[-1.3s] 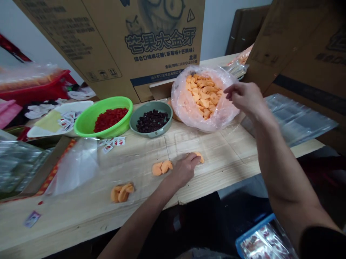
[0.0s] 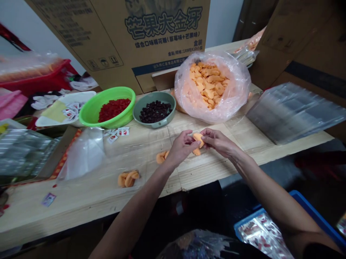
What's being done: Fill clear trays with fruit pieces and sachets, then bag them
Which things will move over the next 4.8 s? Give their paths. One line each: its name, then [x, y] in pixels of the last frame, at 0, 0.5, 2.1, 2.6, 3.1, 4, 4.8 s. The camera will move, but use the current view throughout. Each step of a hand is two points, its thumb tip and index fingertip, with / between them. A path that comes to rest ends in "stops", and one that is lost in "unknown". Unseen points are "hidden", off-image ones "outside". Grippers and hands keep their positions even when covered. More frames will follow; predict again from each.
orange fruit slice: [197, 152] [198, 151] hidden [187, 157] stops
orange fruit slice: [198, 139] [187, 142] [199, 152] hidden hidden [197, 154] [197, 154]
left hand: [197, 141]/[194, 134] [189, 146]/[185, 141] [198, 165]/[201, 161] [124, 141]/[124, 139] [116, 140]/[119, 137] [85, 158]/[91, 149] [113, 162]/[119, 156]
right hand: [200, 137]/[201, 138] [204, 151]/[195, 151] unknown

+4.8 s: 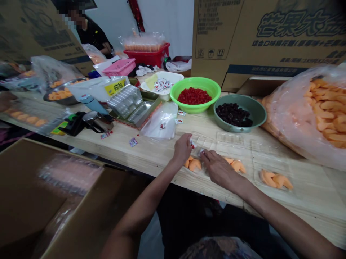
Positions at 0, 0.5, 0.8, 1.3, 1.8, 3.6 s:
white and red sachet: hidden hidden hidden hidden [219, 139] [218, 151]
left hand: [188, 139]/[192, 136] [194, 158]/[198, 151] [179, 127]/[183, 124] [174, 125]/[178, 122] [216, 137]/[221, 134] [133, 135]/[132, 131]
right hand: [212, 164]/[200, 156] [206, 149]/[201, 150] [182, 124]/[178, 115] [196, 122]/[192, 120] [250, 146]/[242, 144] [233, 163]/[222, 151]

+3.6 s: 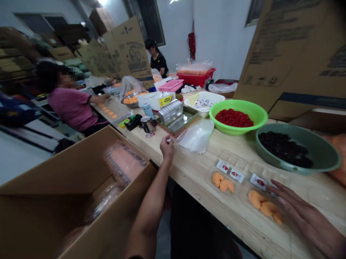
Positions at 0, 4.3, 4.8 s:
left hand: [172, 139]/[173, 136] [209, 111]/[209, 112] unknown

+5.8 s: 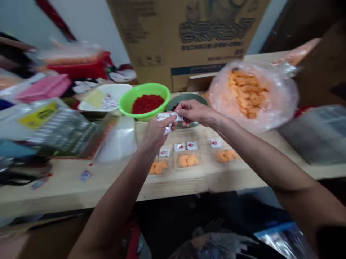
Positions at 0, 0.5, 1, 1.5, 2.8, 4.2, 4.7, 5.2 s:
white and red sachet: [178, 117] [232, 141] hidden hidden [228, 148] stops
bunch of white and red sachets: [167, 120] [202, 141] [204, 147] [157, 143] [146, 129] stops
left hand: [178, 118]/[175, 115] [205, 137]/[207, 137] [213, 148]/[213, 144] [161, 142]/[161, 139] [172, 172]/[169, 156] [168, 173]/[164, 155] [132, 176]/[136, 167] [162, 179]/[162, 162]
right hand: [176, 116]/[177, 116] [237, 142]/[233, 140] [232, 155]/[226, 143] [225, 154]/[218, 143] [186, 160]/[178, 150] [194, 120]/[189, 111] [186, 126]/[184, 119] [188, 109]/[186, 111]

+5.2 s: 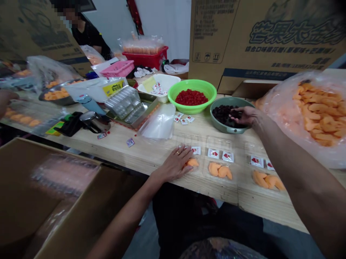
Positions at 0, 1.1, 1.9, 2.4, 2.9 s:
handful of dark dried fruit: [236, 115] [206, 138] [210, 140] [229, 136] [243, 143]
dark dried fruit piece: hidden [178, 133] hidden hidden [185, 144]
dark dried fruit piece: hidden hidden [196, 136] [194, 140] [192, 144]
left hand: [191, 168]/[193, 153] [188, 134]/[189, 134] [195, 138]/[197, 138] [221, 136]/[219, 131] [218, 144]/[220, 147]
right hand: [232, 110]/[229, 112] [202, 139]/[200, 138] [204, 139]/[205, 140] [224, 133]/[220, 133] [238, 140]/[235, 141]

